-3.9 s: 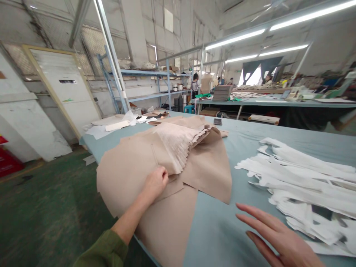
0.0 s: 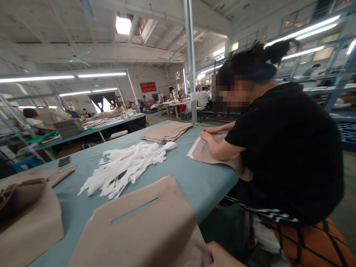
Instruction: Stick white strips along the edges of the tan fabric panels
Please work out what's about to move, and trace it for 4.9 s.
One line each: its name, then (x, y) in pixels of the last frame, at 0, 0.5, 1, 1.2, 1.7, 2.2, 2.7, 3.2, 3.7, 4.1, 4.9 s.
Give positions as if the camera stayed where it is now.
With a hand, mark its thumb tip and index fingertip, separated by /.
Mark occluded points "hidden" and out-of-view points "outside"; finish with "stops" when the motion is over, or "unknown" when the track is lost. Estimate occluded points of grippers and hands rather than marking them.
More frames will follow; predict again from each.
tan fabric panel with slot: (142, 239) (143, 248) (138, 245) (131, 253) (139, 233) (158, 180) stops
white strip: hidden hidden hidden hidden hidden hidden hidden (141, 159) (158, 154) (161, 154) (182, 134)
right hand: outside outside (194, 215)/(190, 214) (163, 207)/(157, 204) (165, 210)/(158, 197) (161, 203)/(157, 190) (161, 203)/(158, 191) (161, 200)/(158, 190) (158, 156)/(157, 161) (159, 157)/(158, 158) (187, 137)/(187, 137)

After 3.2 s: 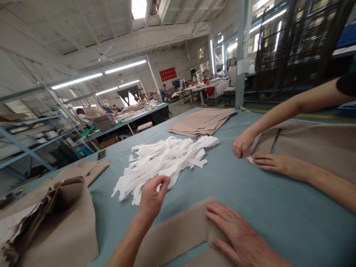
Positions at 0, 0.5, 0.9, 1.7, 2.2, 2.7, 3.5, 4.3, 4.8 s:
white strip: (177, 168) (201, 160) (202, 157) (243, 129) (221, 146) (166, 239) outside outside outside
left hand: (167, 180)/(169, 181) (203, 207)/(208, 208) (196, 177)/(196, 163) (186, 155)/(182, 152) (197, 145)/(223, 155) (179, 219)/(200, 221) outside outside outside
right hand: (216, 239)/(205, 215) (198, 160)/(197, 167) (199, 162)/(198, 163) (255, 134)/(252, 134) (240, 161)/(232, 165) (240, 265)/(200, 237) outside/(215, 266) (277, 215)/(245, 227) outside

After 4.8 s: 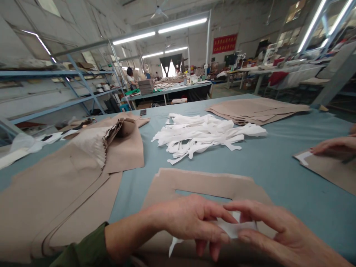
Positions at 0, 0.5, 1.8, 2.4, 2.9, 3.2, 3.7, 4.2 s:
white strip: (227, 227) (217, 195) (188, 182) (186, 182) (163, 173) (163, 172) (162, 173) (194, 176)
left hand: (238, 242)/(246, 242) (175, 203)/(174, 206) (156, 194)/(158, 189) (155, 193)/(158, 188) (153, 192)/(157, 179) (154, 192)/(161, 178) stops
right hand: (238, 229)/(224, 211) (256, 188)/(250, 193) (164, 172)/(167, 174) (163, 176)/(164, 179) (165, 169)/(167, 174) (166, 169)/(168, 173) stops

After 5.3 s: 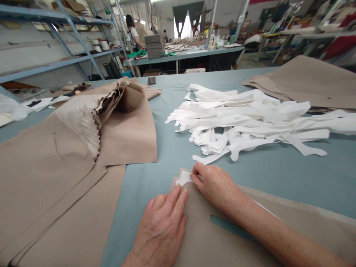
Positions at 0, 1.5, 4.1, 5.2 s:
white strip: (259, 205) (258, 204) (279, 213) (259, 202)
left hand: (179, 210)/(186, 190) (181, 188)/(185, 186) (187, 182)/(188, 176) (190, 181)/(191, 177)
right hand: (195, 173)/(196, 178) (195, 172)/(193, 174) outside/(341, 240) (321, 218)/(302, 208)

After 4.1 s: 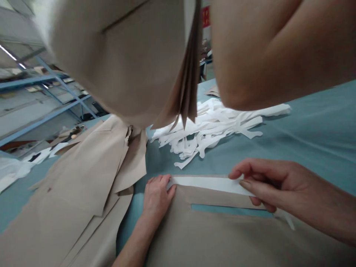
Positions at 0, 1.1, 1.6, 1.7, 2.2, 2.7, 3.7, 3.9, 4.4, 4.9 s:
white strip: (220, 184) (220, 183) (217, 181) (218, 181) (216, 181) (219, 180) (232, 183) (232, 184) (222, 180) (221, 181)
left hand: (171, 185)/(171, 180) (172, 183)/(173, 180) (174, 184)/(173, 179) (174, 184)/(173, 179) (174, 185)/(173, 180) (172, 184)/(175, 179) (187, 187)/(186, 176) (186, 186)/(186, 176) (186, 185)/(185, 175) (189, 187)/(185, 177)
right hand: (235, 181)/(230, 185) (256, 180)/(248, 178) (255, 178)/(247, 175) (254, 178)/(247, 175) (255, 177)/(247, 175) (252, 176)/(248, 175) (261, 177)/(254, 176) (261, 177)/(253, 178) (260, 176)/(252, 172) (263, 179)/(254, 173)

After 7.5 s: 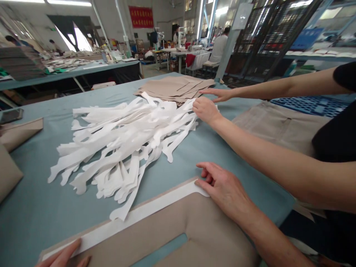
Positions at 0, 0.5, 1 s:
right hand: (200, 179)/(195, 168) (212, 191)/(202, 186) (183, 222)/(176, 200)

